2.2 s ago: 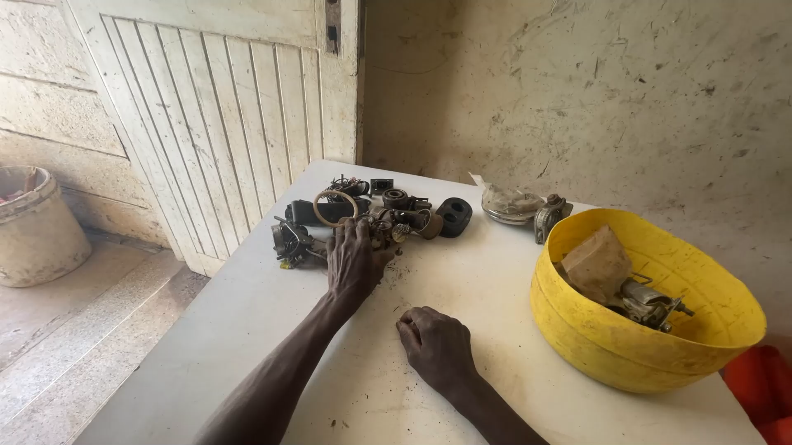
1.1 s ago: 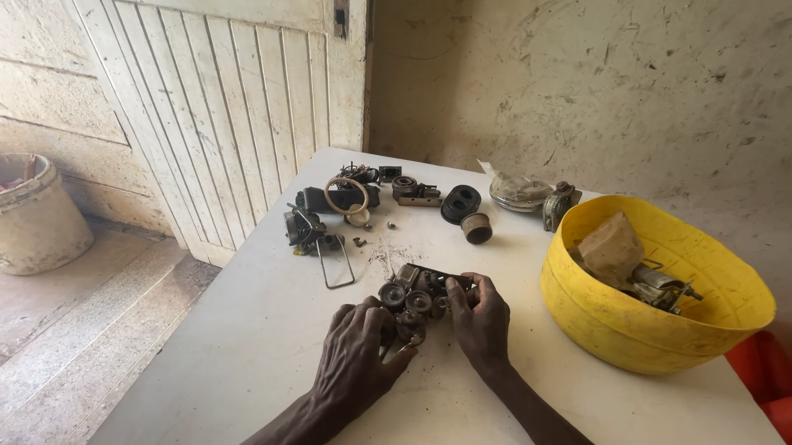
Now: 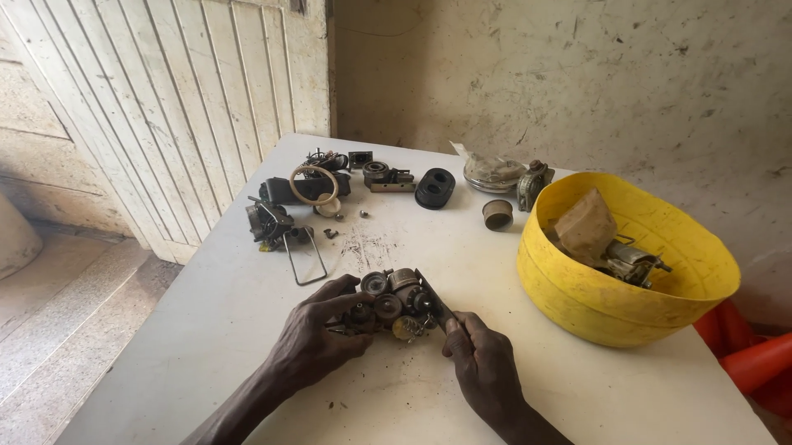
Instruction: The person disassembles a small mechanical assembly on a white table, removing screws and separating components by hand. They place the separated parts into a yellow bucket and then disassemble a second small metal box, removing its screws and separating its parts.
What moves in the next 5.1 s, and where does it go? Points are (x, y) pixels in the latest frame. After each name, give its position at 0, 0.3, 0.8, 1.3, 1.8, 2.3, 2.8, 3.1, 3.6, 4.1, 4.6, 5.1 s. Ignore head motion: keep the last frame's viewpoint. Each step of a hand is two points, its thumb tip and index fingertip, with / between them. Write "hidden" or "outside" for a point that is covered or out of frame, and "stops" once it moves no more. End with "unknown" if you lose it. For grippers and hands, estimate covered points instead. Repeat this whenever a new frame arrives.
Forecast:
cluster of small metal mechanical parts: (391, 304) (392, 309) (392, 320) (391, 320) (389, 320) (384, 320) (386, 320) (387, 318) (385, 312) (384, 312) (374, 320) (347, 321)
flat slotted metal plate: (436, 299) (445, 304) (451, 303) (442, 310) (436, 314) (431, 313) (431, 313) (430, 313) (409, 319) stops
left hand: (365, 342)/(374, 296) (364, 344)/(374, 301) (361, 350)/(382, 312) (367, 338)/(373, 301) (367, 343)/(365, 289) (366, 356)/(366, 290) (368, 354)/(363, 296) (368, 342)/(369, 296) (366, 311)/(346, 323) (362, 293)/(342, 330) (373, 315)/(350, 329) (362, 343)/(357, 280)
right hand: (453, 324)/(442, 330) (470, 313)/(453, 334) (476, 303)/(464, 311) (468, 307)/(463, 314) (458, 318)/(453, 324) (456, 321)/(450, 325) (454, 322)/(450, 324) (456, 321)/(450, 321) (408, 366)/(406, 324) (404, 365)/(401, 330) (405, 343)/(414, 296) (359, 311)/(361, 278)

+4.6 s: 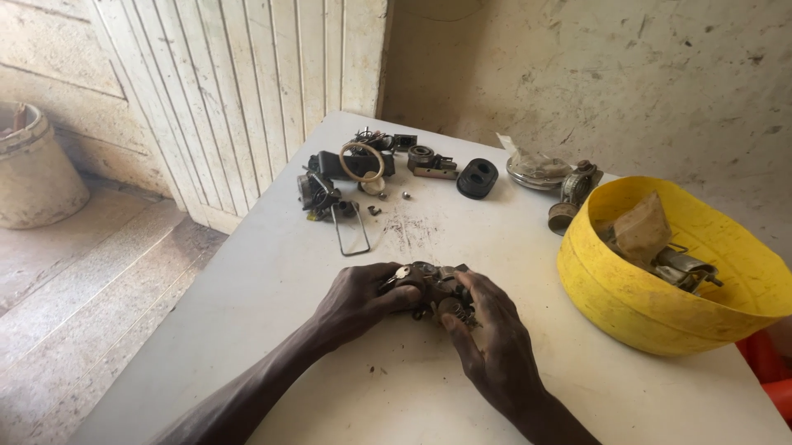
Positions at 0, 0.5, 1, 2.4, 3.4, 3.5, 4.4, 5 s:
cluster of small metal mechanical parts: (431, 290) (398, 288) (421, 287) (475, 276) (483, 298) stops
bent metal rod: hidden hidden hidden (423, 298) (379, 247) (390, 255) (407, 236) (464, 214)
small bunch of keys: hidden hidden hidden (469, 313) (453, 322) hidden hidden hidden
left hand: (419, 289)/(393, 300) (404, 315)/(402, 256) (406, 319)/(409, 252) (411, 310)/(412, 266) (377, 233)/(386, 247) (385, 236)/(395, 256) (420, 262)/(435, 264) (467, 259)/(461, 225)
right hand: (449, 319)/(461, 276) (407, 284)/(409, 253) (413, 266)/(406, 253) (464, 238)/(452, 247) (434, 259)/(428, 243) (427, 268)/(433, 223) (437, 258)/(440, 265) (472, 242)/(465, 251)

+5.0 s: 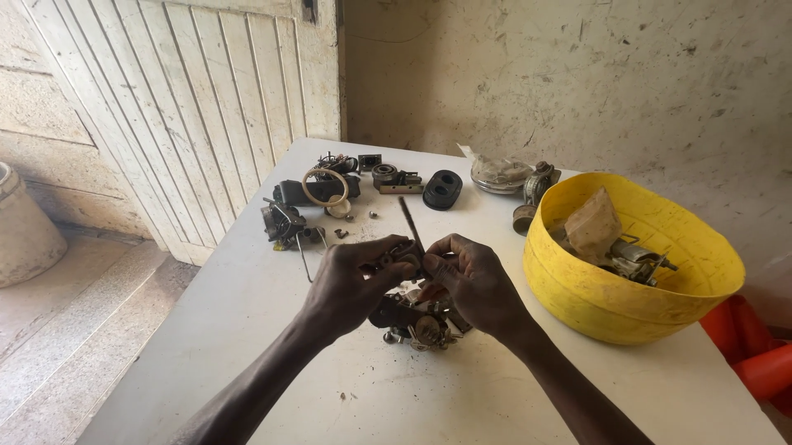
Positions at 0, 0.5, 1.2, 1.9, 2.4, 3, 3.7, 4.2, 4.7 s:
cluster of small metal mechanical parts: (415, 318) (432, 315) (429, 313) (411, 317) (405, 323) (407, 324) (419, 328) (408, 326) (396, 329)
flat slotted metal plate: (458, 321) hidden hidden hidden hidden (449, 309) (461, 319) (498, 303) (433, 293)
bent metal rod: (412, 229) (426, 261) (423, 250) (417, 257) (426, 269) (424, 265) (424, 265) (425, 264) (421, 257)
left hand: (418, 272)/(412, 239) (420, 298)/(409, 263) (424, 305)/(412, 271) (434, 321)/(417, 294) (429, 340)/(428, 294) (425, 337)/(423, 282) (420, 322)/(422, 279) (419, 327)/(415, 273) (422, 334)/(421, 277)
right hand: (421, 256)/(419, 264) (424, 283)/(427, 277) (421, 292)/(418, 284) (428, 303)/(428, 287) (444, 314)/(434, 299) (458, 311)/(454, 300) (464, 342)/(467, 310) (496, 308)/(495, 306) (438, 293)/(435, 284)

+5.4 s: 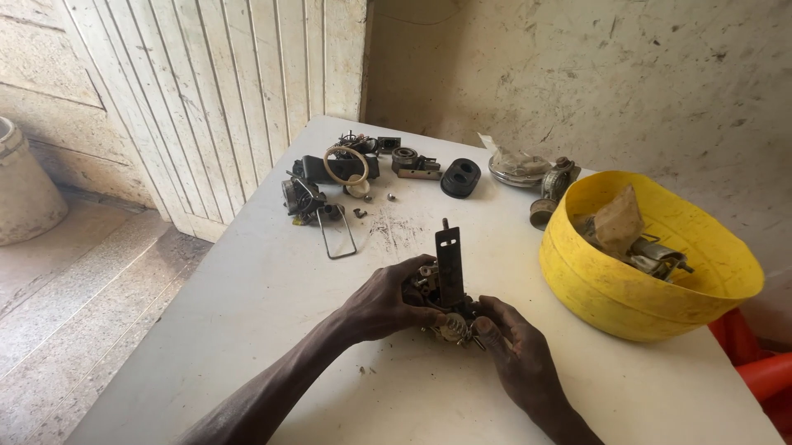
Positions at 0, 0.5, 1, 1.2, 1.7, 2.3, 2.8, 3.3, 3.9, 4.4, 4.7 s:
cluster of small metal mechanical parts: (443, 311) (458, 308) (467, 326) (463, 332) (471, 334) (473, 336) (475, 335) (474, 336) (465, 339) (475, 339) (477, 340)
flat slotted metal plate: (449, 266) (466, 278) (490, 312) (469, 311) (469, 305) (529, 297) (703, 239) hidden hidden hidden hidden
bent metal rod: (445, 225) (463, 245) (494, 281) (460, 279) (460, 276) (468, 290) (464, 292) (465, 293) (470, 299) (546, 289) (699, 253)
left hand: (447, 320)/(445, 267) (458, 326)/(450, 268) (466, 354)/(470, 286) (473, 351)/(473, 287) (481, 329)/(480, 285) (482, 345)/(469, 305) (477, 337)/(470, 290) (477, 337)/(469, 288) (472, 335)/(476, 293) (482, 342)/(465, 311) (480, 342)/(470, 306)
right hand: (478, 321)/(478, 298) (455, 356)/(483, 285) (451, 361)/(459, 311) (449, 363)/(464, 303) (471, 340)/(478, 291) (526, 307)/(525, 304) (708, 266)/(723, 255) (694, 277)/(678, 262) (469, 312)/(455, 304) (545, 289)/(524, 299) (683, 263)/(667, 259)

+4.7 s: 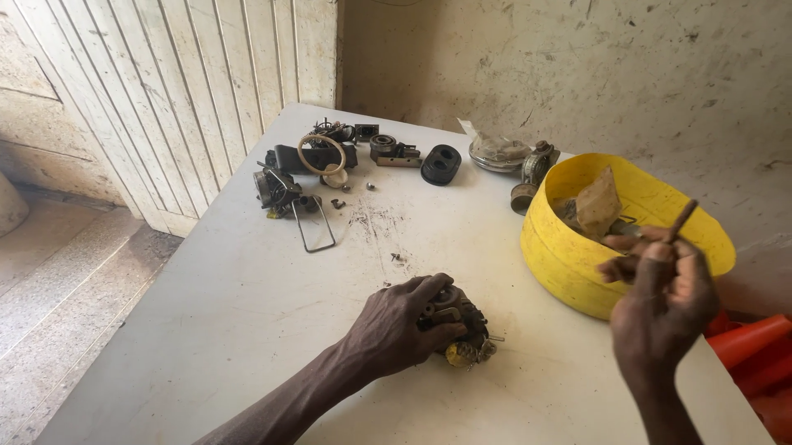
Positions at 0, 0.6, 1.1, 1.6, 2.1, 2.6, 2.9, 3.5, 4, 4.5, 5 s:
cluster of small metal mechanical parts: (458, 326) (458, 326) (456, 325) (457, 326) (443, 319) (443, 319) (445, 316) (448, 324) (450, 319) (448, 319) (433, 301)
left hand: (461, 328)/(450, 293) (463, 328)/(450, 293) (461, 329)/(449, 293) (464, 330)/(451, 285) (459, 347)/(452, 295) (451, 355)/(455, 285) (453, 354)/(455, 285) (453, 345)/(453, 293) (446, 313)/(435, 316) (446, 307)/(447, 309) (431, 285)/(413, 303)
right hand: (659, 241)/(643, 237) (671, 240)/(665, 230) (640, 245)/(644, 232) (503, 294)/(505, 279) (448, 330)/(446, 299) (450, 329)/(452, 317) (458, 331)/(452, 318) (473, 313)/(471, 297) (483, 311)/(470, 302) (487, 301)/(475, 292) (465, 326)/(456, 307)

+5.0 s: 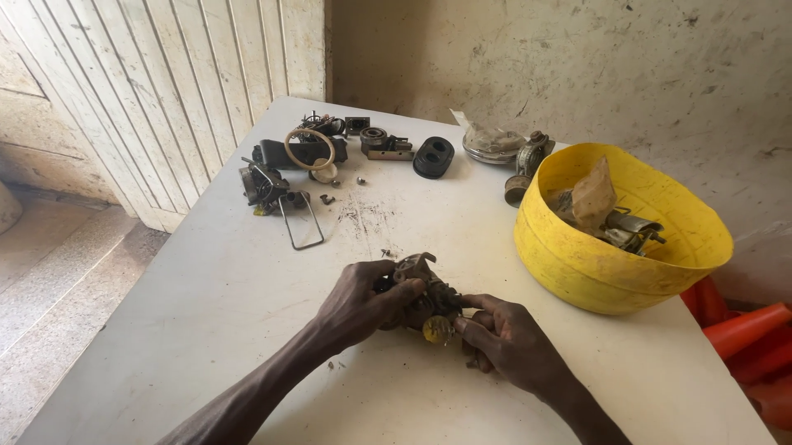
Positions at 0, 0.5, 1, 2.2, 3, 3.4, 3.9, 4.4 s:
small bunch of keys: (460, 324) (455, 329) (461, 334) (477, 333) (489, 312) (506, 302) (575, 261) (630, 216)
left hand: (421, 282)/(403, 300) (420, 281)/(400, 296) (419, 279)/(391, 298) (427, 287)/(403, 298) (429, 289)/(400, 302) (426, 291)/(395, 302) (426, 291)/(399, 299) (426, 291)/(411, 281)
right hand: (457, 323)/(448, 303) (453, 310)/(451, 322) (459, 326)/(453, 306) (466, 304)/(461, 311) (491, 306)/(489, 291) (512, 281)/(500, 277) (576, 252)/(575, 226) (627, 222)/(627, 204)

